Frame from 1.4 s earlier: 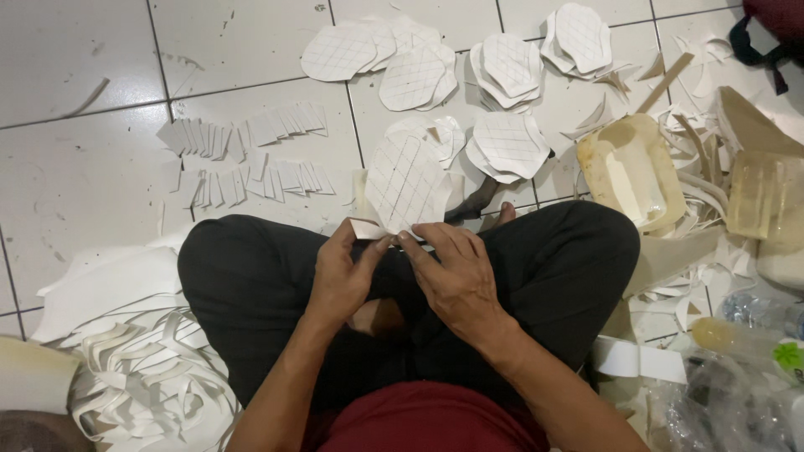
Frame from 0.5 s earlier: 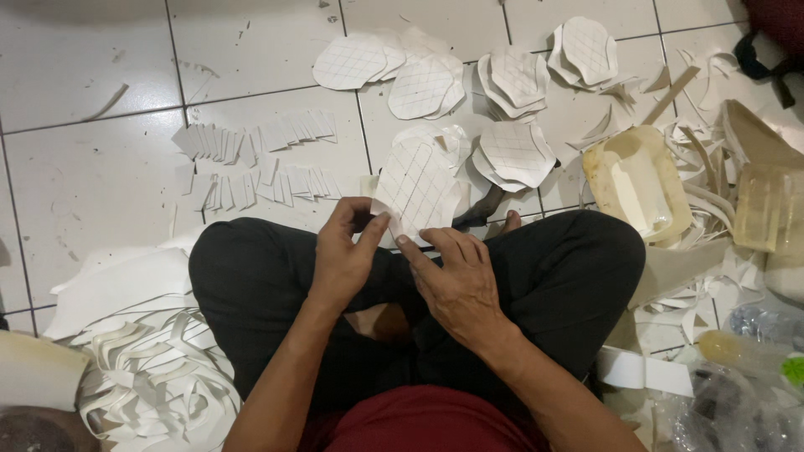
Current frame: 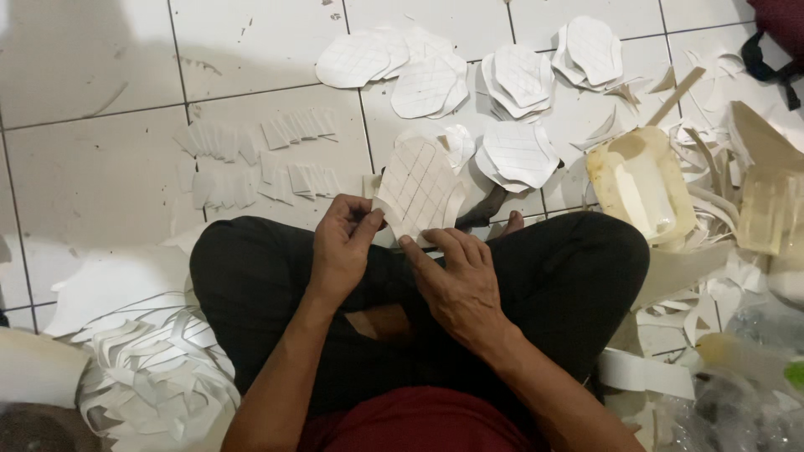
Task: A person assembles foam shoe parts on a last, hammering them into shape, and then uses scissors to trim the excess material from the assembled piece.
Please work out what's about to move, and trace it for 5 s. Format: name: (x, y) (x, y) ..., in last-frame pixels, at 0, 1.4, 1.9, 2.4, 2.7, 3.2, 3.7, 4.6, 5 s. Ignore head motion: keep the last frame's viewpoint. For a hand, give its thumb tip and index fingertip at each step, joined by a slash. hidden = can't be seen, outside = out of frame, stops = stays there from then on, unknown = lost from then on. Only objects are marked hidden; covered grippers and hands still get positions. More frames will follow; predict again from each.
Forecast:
white foam shoe panel with grid lines: (420, 188) (425, 189) (417, 187) (430, 240) (422, 239) (425, 250) (427, 248) (517, 162) (534, 148)
white foam edging strip: (418, 239) (418, 242) (409, 238) (427, 292) (419, 290) (410, 283) (426, 288) (531, 207) (546, 190)
left hand: (378, 212)/(374, 212) (390, 195)/(383, 208) (374, 201)/(372, 209) (402, 271)/(403, 276) (397, 278)/(400, 281) (411, 289)/(413, 280) (410, 289)/(397, 316) (387, 278)/(392, 272) (385, 275)/(390, 270)
right hand: (417, 264)/(404, 243) (412, 260)/(396, 235) (455, 233)/(452, 214) (447, 259)/(452, 269) (448, 265)/(447, 275) (421, 290)/(424, 277) (444, 284)/(442, 277) (560, 192)/(565, 179) (577, 177)/(582, 163)

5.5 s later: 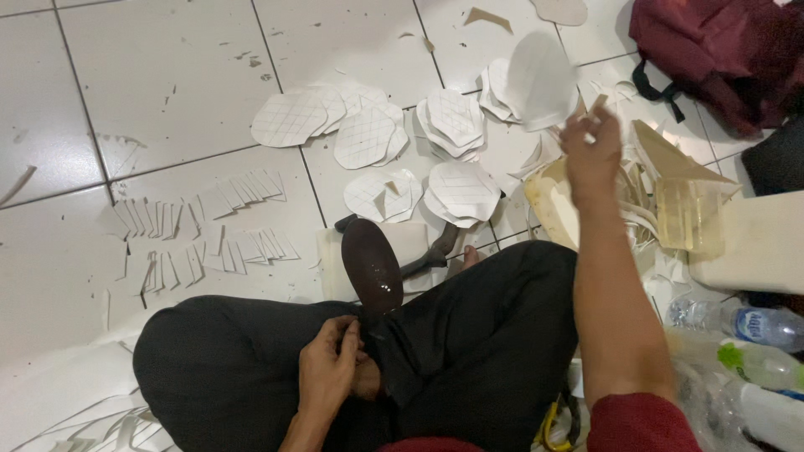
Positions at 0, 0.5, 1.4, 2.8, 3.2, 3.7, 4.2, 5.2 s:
white foam shoe panel with grid lines: (541, 80) (507, 83) stops
white foam edging strip: hidden hidden hidden hidden (122, 431) outside (392, 340) (394, 310)
left hand: (354, 327)/(357, 321) (357, 333)/(360, 327) (414, 417)/(405, 391) (230, 447)/(232, 413) (141, 444)/(134, 437) outside (377, 341)/(374, 339) (371, 318)/(359, 284)
right hand: (576, 118)/(593, 111) (544, 197)/(543, 191) (559, 281)/(578, 253) (467, 251)/(487, 248) (475, 251)/(487, 244) (469, 265)/(465, 255) (408, 337)/(392, 332) (416, 289)/(414, 281)

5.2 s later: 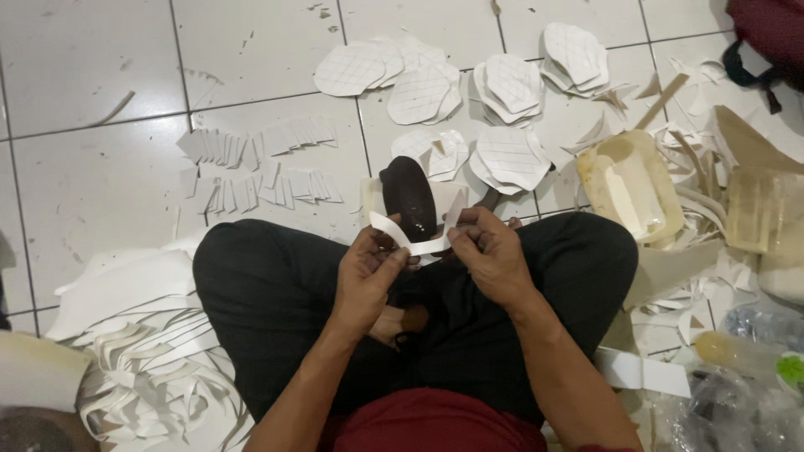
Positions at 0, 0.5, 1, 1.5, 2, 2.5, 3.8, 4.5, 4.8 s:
white foam edging strip: (426, 247) (420, 249) (454, 224) (529, 138) (513, 126) (519, 129) (512, 167) stops
white foam shoe panel with grid lines: (427, 151) (427, 151) (427, 151) (427, 151) (432, 150) (398, 82) (345, 369) (403, 200) (407, 187)
white foam shoe panel with grid lines: hidden hidden hidden hidden (448, 142) (456, 86) (363, 321) stops
left hand: (403, 250)/(397, 219) (396, 253)/(393, 238) (383, 238)/(379, 211) (386, 152)/(377, 146) (408, 162)/(399, 149) (378, 94)/(365, 79) (365, 342)/(378, 349) (403, 185)/(392, 170) (402, 170)/(386, 159)
right hand: (450, 230)/(450, 224) (448, 228)/(446, 227) (484, 211)/(489, 195) (553, 136)/(560, 130) (534, 125)/(538, 119) (540, 124)/(544, 121) (536, 158)/(535, 155) (530, 165)/(536, 159) (531, 163)/(539, 160)

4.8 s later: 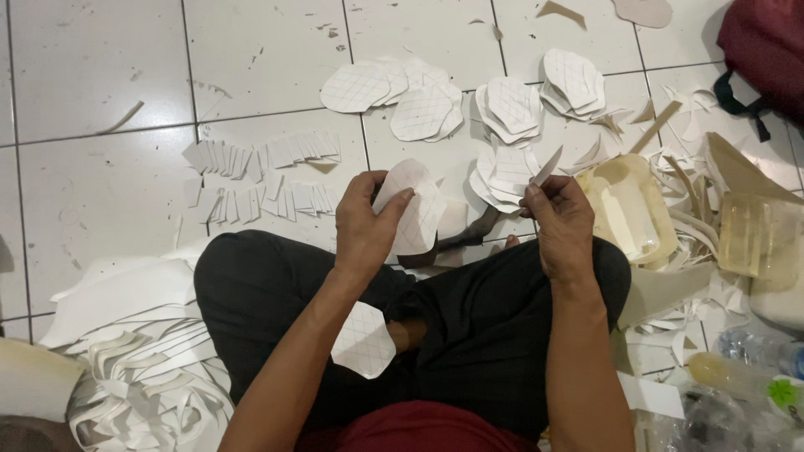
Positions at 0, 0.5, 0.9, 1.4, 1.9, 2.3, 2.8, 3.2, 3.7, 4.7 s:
white foam edging strip: (509, 188) (497, 205) (425, 269) (426, 264) (423, 258) stops
left hand: (407, 191)/(391, 180) (400, 209)/(377, 191) (415, 269)/(405, 249) (405, 267)/(399, 271) (403, 258)/(399, 259) (405, 259)/(400, 261) (405, 257)/(399, 260) (404, 258)/(398, 260) (403, 256)/(398, 253) (411, 266)/(418, 254)
right hand: (531, 187)/(539, 183) (518, 206)/(526, 200) (442, 267)/(453, 257) (442, 257)/(449, 256) (436, 254)/(444, 251) (439, 250)/(443, 247) (439, 251)/(443, 246) (439, 251)/(442, 248) (436, 249)/(442, 248) (436, 249)/(447, 236)

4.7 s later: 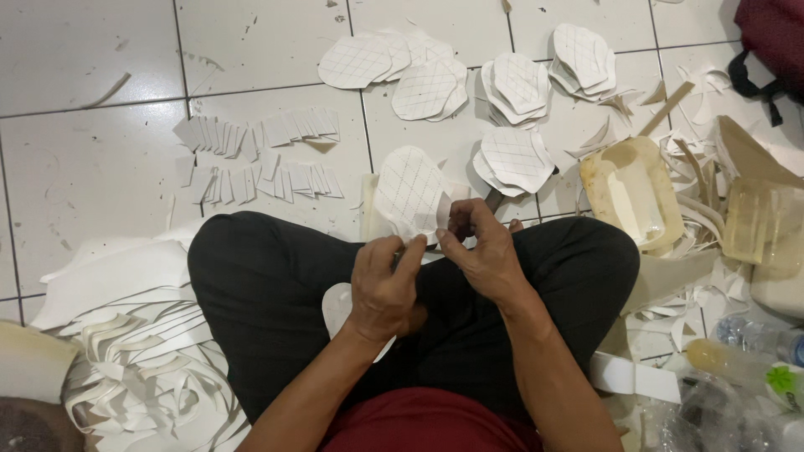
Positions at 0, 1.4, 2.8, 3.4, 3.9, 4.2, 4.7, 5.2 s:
left hand: (413, 250)/(421, 237) (429, 255)/(440, 234) (408, 248)/(401, 234) (394, 240)/(390, 237) (389, 225)/(384, 225) (390, 222)/(380, 216) (384, 221)/(379, 218) (386, 219)/(375, 207)
right hand: (440, 232)/(451, 219) (439, 215)/(449, 204) (459, 189)/(456, 187) (419, 255)/(407, 242) (416, 256)/(406, 242) (413, 259)/(401, 242) stops

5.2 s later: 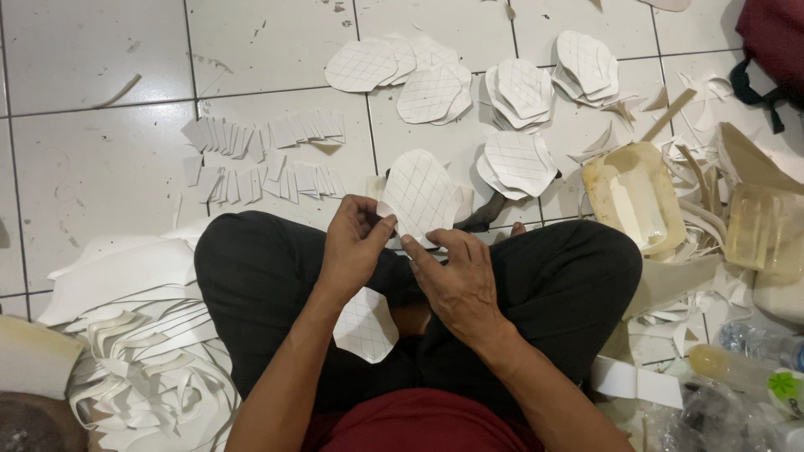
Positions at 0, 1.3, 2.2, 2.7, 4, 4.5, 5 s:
white foam edging strip: (421, 242) (439, 270) (431, 300) (428, 293) (440, 254) (455, 250) (446, 261)
white foam shoe panel with grid lines: (421, 197) (440, 219) (438, 256) (442, 253) (446, 297) (454, 294) (446, 302)
left hand: (391, 220)/(381, 208) (430, 262)/(428, 284) (413, 261)/(416, 275) (415, 268)/(416, 270) (427, 275)/(426, 278) (423, 284)/(425, 288) (415, 294)/(412, 302)
right hand: (416, 259)/(405, 243) (466, 249)/(470, 277) (468, 251)/(463, 268) (449, 275)/(452, 266) (482, 270)/(471, 272) (490, 256)/(473, 266) (473, 272)/(472, 280)

